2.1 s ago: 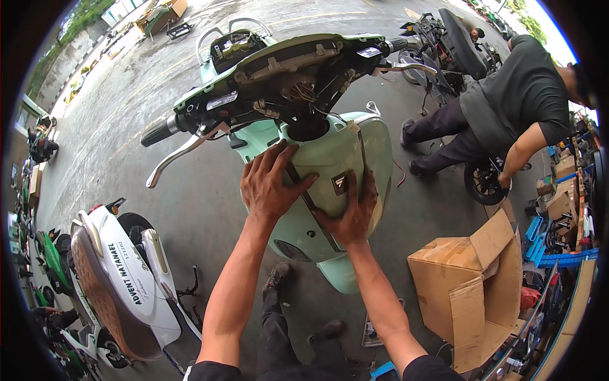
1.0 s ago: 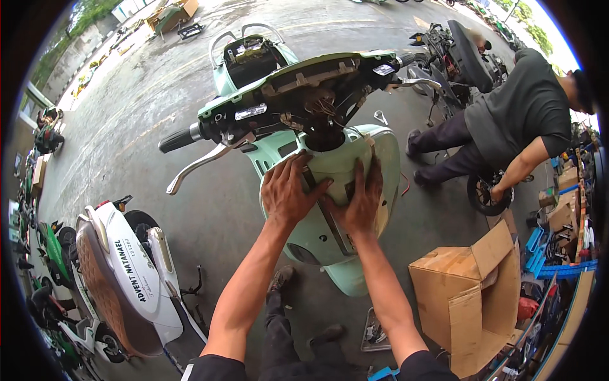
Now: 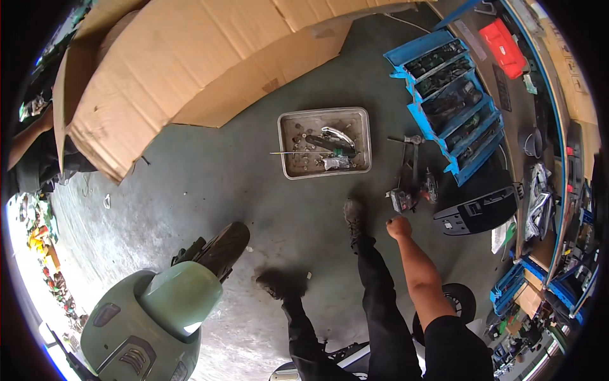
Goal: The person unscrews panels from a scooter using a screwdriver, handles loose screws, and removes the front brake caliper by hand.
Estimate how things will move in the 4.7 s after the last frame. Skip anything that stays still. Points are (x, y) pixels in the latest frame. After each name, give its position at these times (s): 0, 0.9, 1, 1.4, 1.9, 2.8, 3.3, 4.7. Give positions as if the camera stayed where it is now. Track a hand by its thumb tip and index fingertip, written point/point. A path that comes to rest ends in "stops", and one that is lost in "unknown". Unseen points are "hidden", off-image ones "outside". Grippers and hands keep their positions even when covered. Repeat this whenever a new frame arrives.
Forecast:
long screwdriver with green and black handle: (319, 152) (409, 171) (407, 173) (408, 176) (411, 179) (49, 250) (79, 353) (82, 335)
small bunch of screws: hidden (300, 147) (299, 144) (313, 137) (317, 162) hidden hidden (95, 341)
left hand: (157, 379)/outside (305, 154)/(303, 148) (303, 153)/(302, 147) (319, 143)/(318, 137) (313, 158)/(318, 165) (150, 313)/(156, 305) (86, 297)/(88, 286) (97, 343)/(101, 345)
right hand: (386, 219)/(390, 219) (431, 202)/(428, 187) (424, 204)/(422, 190) (422, 206)/(421, 193) (421, 203)/(420, 192) (63, 244)/(66, 232) (62, 334)/(64, 330) (74, 327)/(78, 333)

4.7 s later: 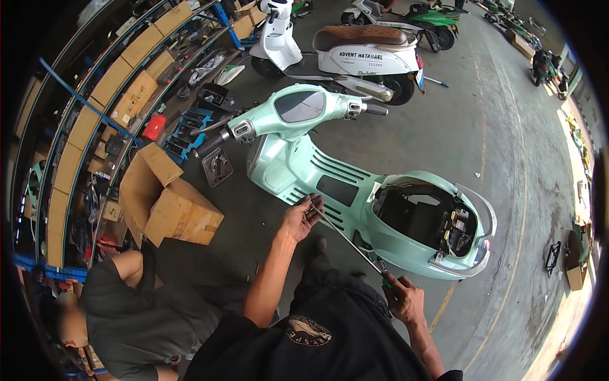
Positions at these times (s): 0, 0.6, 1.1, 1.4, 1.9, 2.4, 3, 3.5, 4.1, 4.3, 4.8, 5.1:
long screwdriver with green and black handle: (362, 253) (328, 215) (308, 176) (310, 169) (303, 167) (312, 171) stops
small bunch of screws: (312, 206) (288, 164) (275, 139) (275, 139) hidden hidden hidden hidden hidden hidden hidden hidden
left hand: (307, 198)/(313, 196) (280, 160)/(286, 157) (268, 138)/(274, 135) (267, 140)/(273, 136) (306, 170)/(317, 172) (315, 175)/(325, 181) (315, 186)/(322, 189) (314, 186)/(322, 190) (312, 188)/(319, 191) (314, 185)/(320, 191) stops
right hand: (385, 290)/(385, 274) (351, 253)/(355, 238) (321, 202)/(323, 192) (322, 196)/(321, 182) (326, 186)/(326, 185) (331, 193)/(335, 203) (329, 198)/(337, 215) (333, 194)/(332, 209) (325, 199)/(330, 209) (328, 195)/(328, 204) (330, 198)/(336, 205) (325, 198)/(327, 212)

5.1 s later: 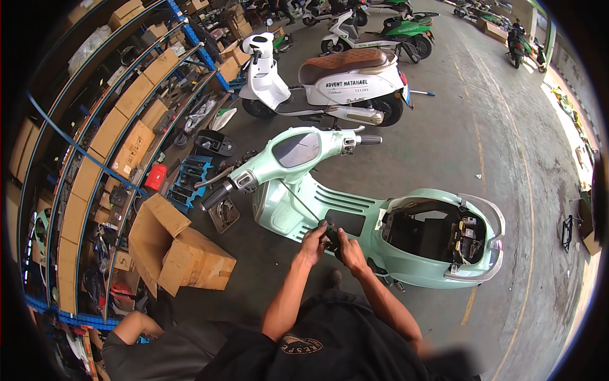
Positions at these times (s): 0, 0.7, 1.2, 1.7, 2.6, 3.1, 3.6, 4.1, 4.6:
long screwdriver with green and black handle: (312, 213) (314, 209) (315, 213) (316, 207) (315, 222) (399, 270) (388, 280) (372, 291) (377, 284)
mint green scooter handlebar: (296, 153) (294, 151) (289, 152) (290, 152) (290, 155) (285, 173) stops
small bunch of screws: hidden hidden hidden hidden hidden hidden (319, 242) (308, 231) (316, 229)
left hand: (324, 222)/(328, 225) (222, 194)/(207, 184) (220, 197)/(208, 189) (221, 196)/(208, 189) (226, 209)/(212, 203) (338, 262)/(320, 265) (314, 238)/(323, 232) (304, 231)/(308, 219) (311, 229)/(314, 221)
right hand: (333, 235)/(336, 247) (334, 237)/(337, 221) (335, 237)/(337, 222) (333, 220)/(337, 224) (336, 236)/(337, 233) (415, 291)/(413, 281) (416, 313)/(413, 296) (404, 321)/(402, 304) (411, 315)/(408, 303)

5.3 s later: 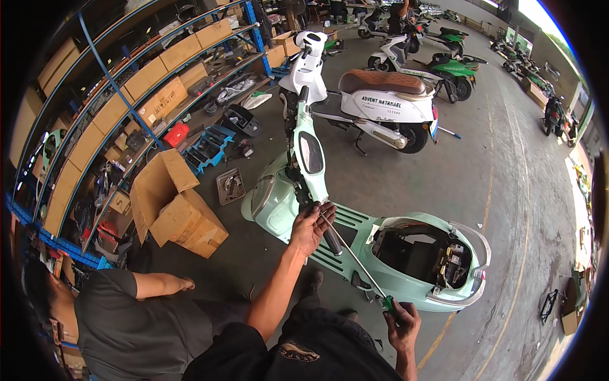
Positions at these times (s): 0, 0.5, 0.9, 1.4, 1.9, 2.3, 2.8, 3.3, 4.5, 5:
long screwdriver with green and black handle: (366, 272) (369, 273) (373, 267) (366, 248) (374, 206) (370, 191) (368, 178) (367, 177) (373, 188) (372, 185)
left hand: (317, 209)/(322, 204) (311, 210)/(317, 206) (315, 205)/(321, 204) (333, 186)/(343, 190) (284, 158)/(288, 154) (293, 164)/(300, 156) (292, 163)/(299, 159) (274, 214)/(276, 216) (253, 201)/(248, 205) (351, 217)/(353, 216)
right hand: (386, 313)/(394, 298) (395, 314)/(401, 303) (413, 301)/(408, 296) (385, 278)/(381, 273) (389, 221)/(391, 219) (384, 195)/(384, 192) (381, 180)/(379, 175) (379, 179)/(377, 176) (391, 183)/(387, 184) (390, 185)/(388, 185)

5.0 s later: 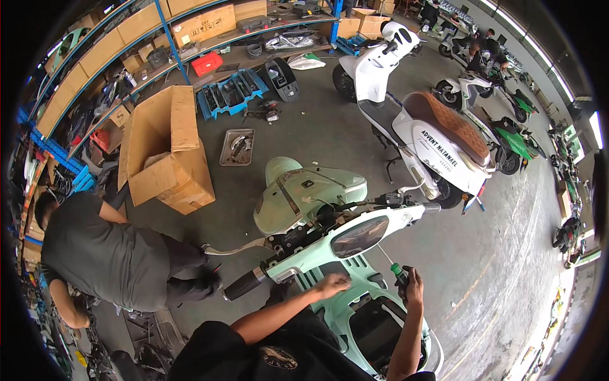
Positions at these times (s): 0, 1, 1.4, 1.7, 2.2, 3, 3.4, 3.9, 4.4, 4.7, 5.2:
long screwdriver with green and black handle: (389, 260) (388, 258) (388, 256) (389, 256) (386, 254) (391, 254) (383, 250) (377, 253) (368, 347) (367, 339) (447, 375)
mint green scooter handlebar: (350, 238) (350, 238) (350, 238) (350, 238) (350, 238) (331, 229) (318, 227) (328, 216) (333, 216) (346, 226) (365, 226)
left hand: (349, 286)/(351, 281) (400, 265)/(400, 258) (400, 264)/(399, 259) (399, 265)/(399, 261) (395, 269)/(396, 259) (244, 272)/(234, 260) (234, 271)/(221, 253) (243, 265)/(229, 250) (246, 265)/(232, 257) (273, 301)/(259, 290) (206, 306)/(206, 301)
right hand: (405, 274)/(403, 269) (418, 271)/(407, 286) (413, 273)/(404, 283) (415, 270)/(406, 281) (408, 275)/(409, 274) (398, 265)/(396, 263) (387, 266)/(388, 254) (383, 271)/(384, 264) (367, 354)/(370, 350) (364, 346)/(369, 340) (434, 365)/(416, 367)

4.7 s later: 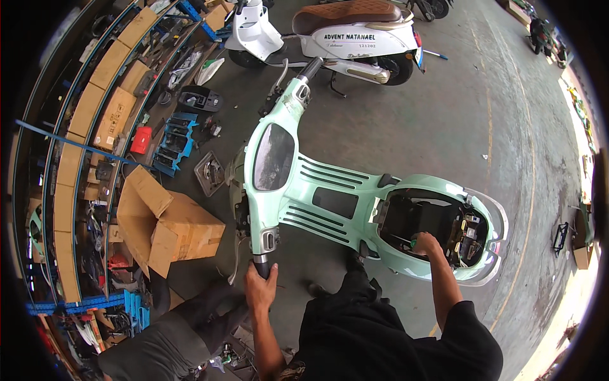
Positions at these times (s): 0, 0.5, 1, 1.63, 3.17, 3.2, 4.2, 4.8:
long screwdriver with green and black handle: (411, 240) (480, 254) (328, 291) (134, 166) (152, 132) (154, 133) (182, 143) (178, 132)
mint green scooter handlebar: (270, 160) (284, 147) (284, 147) (284, 147) hidden hidden hidden hidden
left hand: (277, 265)/(262, 265) (255, 311)/(253, 307) (256, 295)/(256, 292) (204, 277)/(208, 278) (231, 141)/(236, 143) (232, 142)/(236, 144) (238, 188)/(237, 198) (239, 188)/(243, 193)
right hand: (412, 248)/(415, 240) (467, 223)/(451, 237) (345, 309)/(349, 313) (150, 166)/(147, 161) (161, 132)/(163, 135) (164, 135)/(167, 138) (192, 140)/(190, 141) (187, 132)/(187, 132)

